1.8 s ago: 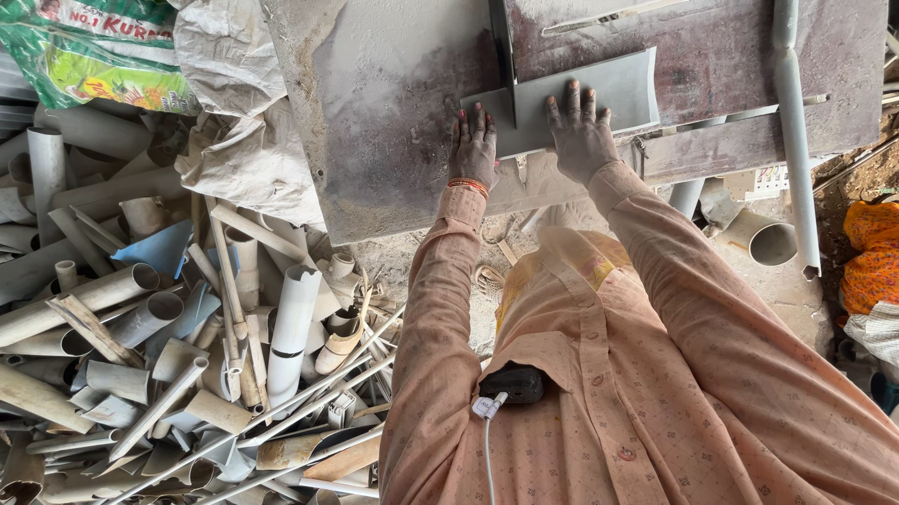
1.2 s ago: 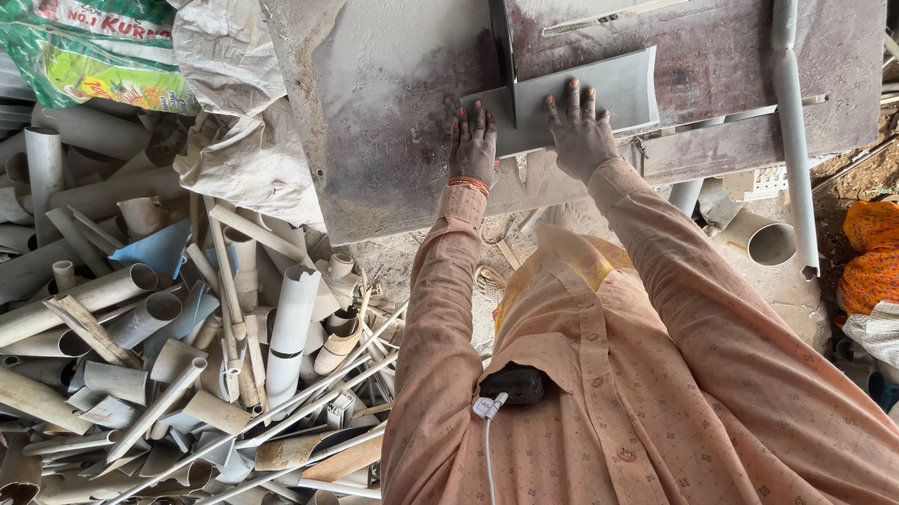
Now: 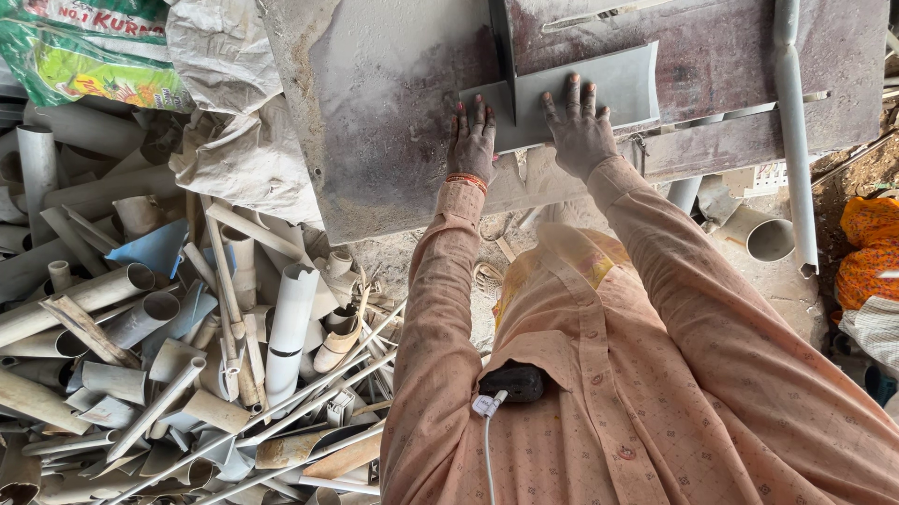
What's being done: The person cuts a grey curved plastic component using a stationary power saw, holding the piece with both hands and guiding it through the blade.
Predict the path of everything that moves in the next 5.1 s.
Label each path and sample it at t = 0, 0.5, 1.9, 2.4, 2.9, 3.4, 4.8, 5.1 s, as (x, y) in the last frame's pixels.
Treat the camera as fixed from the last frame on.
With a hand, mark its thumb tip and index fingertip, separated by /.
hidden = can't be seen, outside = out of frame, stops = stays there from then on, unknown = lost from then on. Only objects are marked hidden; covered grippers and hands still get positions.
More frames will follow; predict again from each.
left hand: (495, 159)/(489, 105) (496, 159)/(490, 105) (475, 149)/(472, 103) (474, 149)/(479, 103) (472, 154)/(470, 101) (476, 157)/(474, 105) stops
right hand: (554, 136)/(544, 93) (548, 138)/(544, 93) (531, 124)/(523, 87) (536, 125)/(530, 88) (540, 129)/(526, 89) stops

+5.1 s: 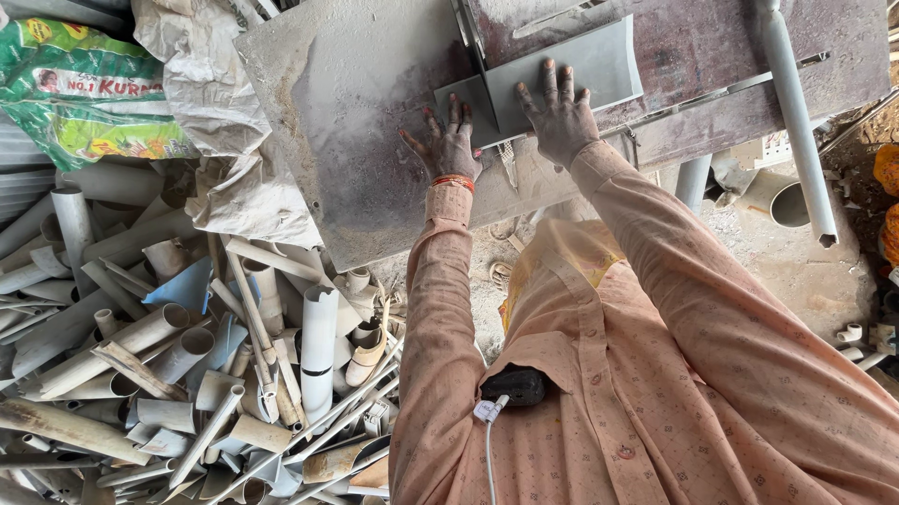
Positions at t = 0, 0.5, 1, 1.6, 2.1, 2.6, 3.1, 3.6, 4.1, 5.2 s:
grey curved plastic piece: (548, 81) (546, 80) (548, 78) (547, 78) (548, 77) (549, 76) (557, 74) (559, 78) (618, 122) (625, 174)
small grey plastic offcut: hidden hidden hidden hidden hidden (463, 109) (457, 110) (447, 113) (331, 295) hidden
left hand: (479, 156)/(467, 105) (478, 158)/(466, 105) (475, 159)/(466, 103) (475, 156)/(464, 103) (474, 155)/(464, 105) (474, 152)/(460, 101) (473, 152)/(455, 100) (448, 148)/(441, 119) (334, 310)/(334, 305) outside
right hand: (542, 121)/(518, 84) (540, 122)/(516, 84) (537, 122)/(515, 82) (542, 123)/(515, 83) (540, 122)/(515, 83) (535, 121)/(514, 80) (525, 136)/(509, 74) (552, 133)/(520, 58) (598, 173)/(588, 101) (626, 217)/(584, 136)

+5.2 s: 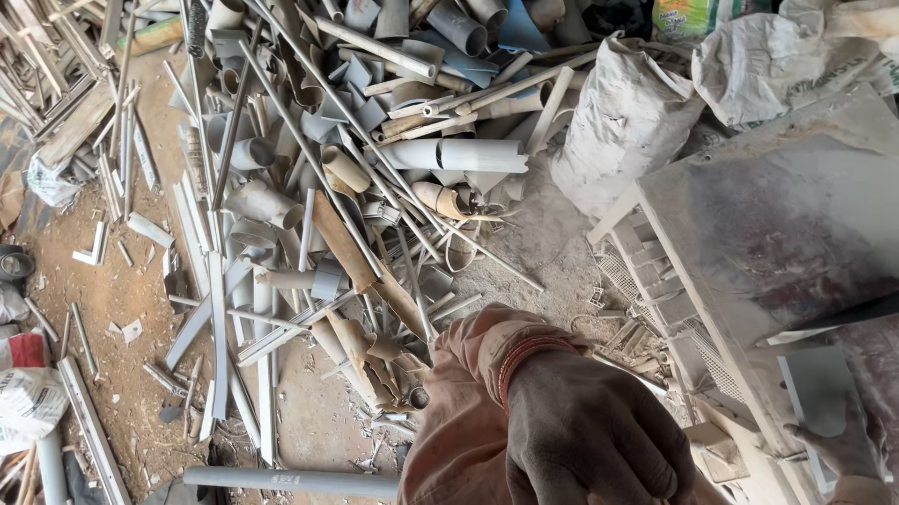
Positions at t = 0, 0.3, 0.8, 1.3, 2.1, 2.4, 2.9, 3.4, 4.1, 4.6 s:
grey curved plastic piece: (826, 414) (821, 396) (795, 372) (798, 360) (784, 335) (800, 328) (804, 332) stops
left hand: outside/(569, 488) outside/(572, 501) (543, 462)/(599, 459) (776, 302)/(806, 284) (724, 309)/(775, 287) (735, 313)/(782, 284) (750, 301)/(788, 288) (751, 308)/(795, 292) stops
right hand: (775, 418)/(858, 373) (776, 407)/(853, 359) (760, 396)/(815, 343) (750, 377)/(821, 344) (763, 363)/(830, 351) (776, 361)/(832, 353) (776, 363)/(841, 356) stops

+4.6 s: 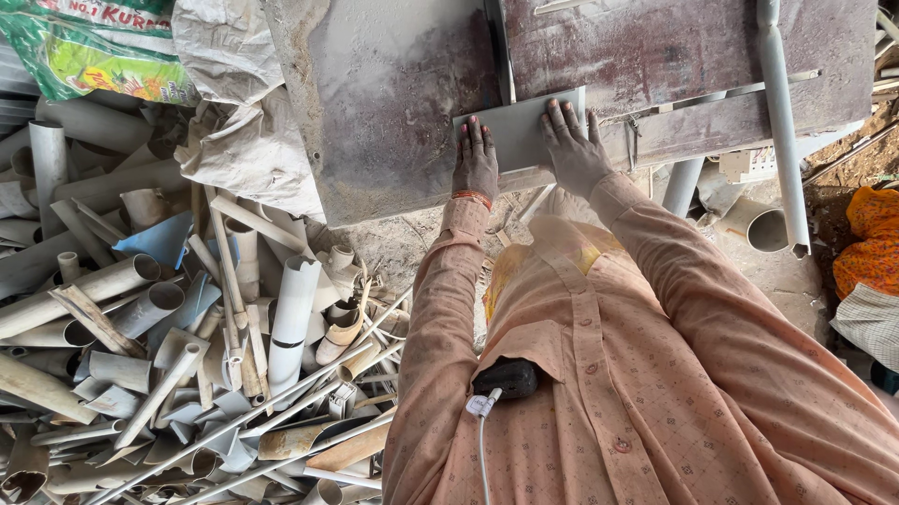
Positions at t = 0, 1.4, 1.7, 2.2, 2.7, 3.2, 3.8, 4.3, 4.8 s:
left hand: (490, 168)/(482, 125) (498, 161)/(495, 121) (497, 157)/(500, 121) stops
right hand: (539, 164)/(546, 115) (541, 161)/(548, 109) (536, 161)/(548, 103) (537, 159)/(547, 101) stops

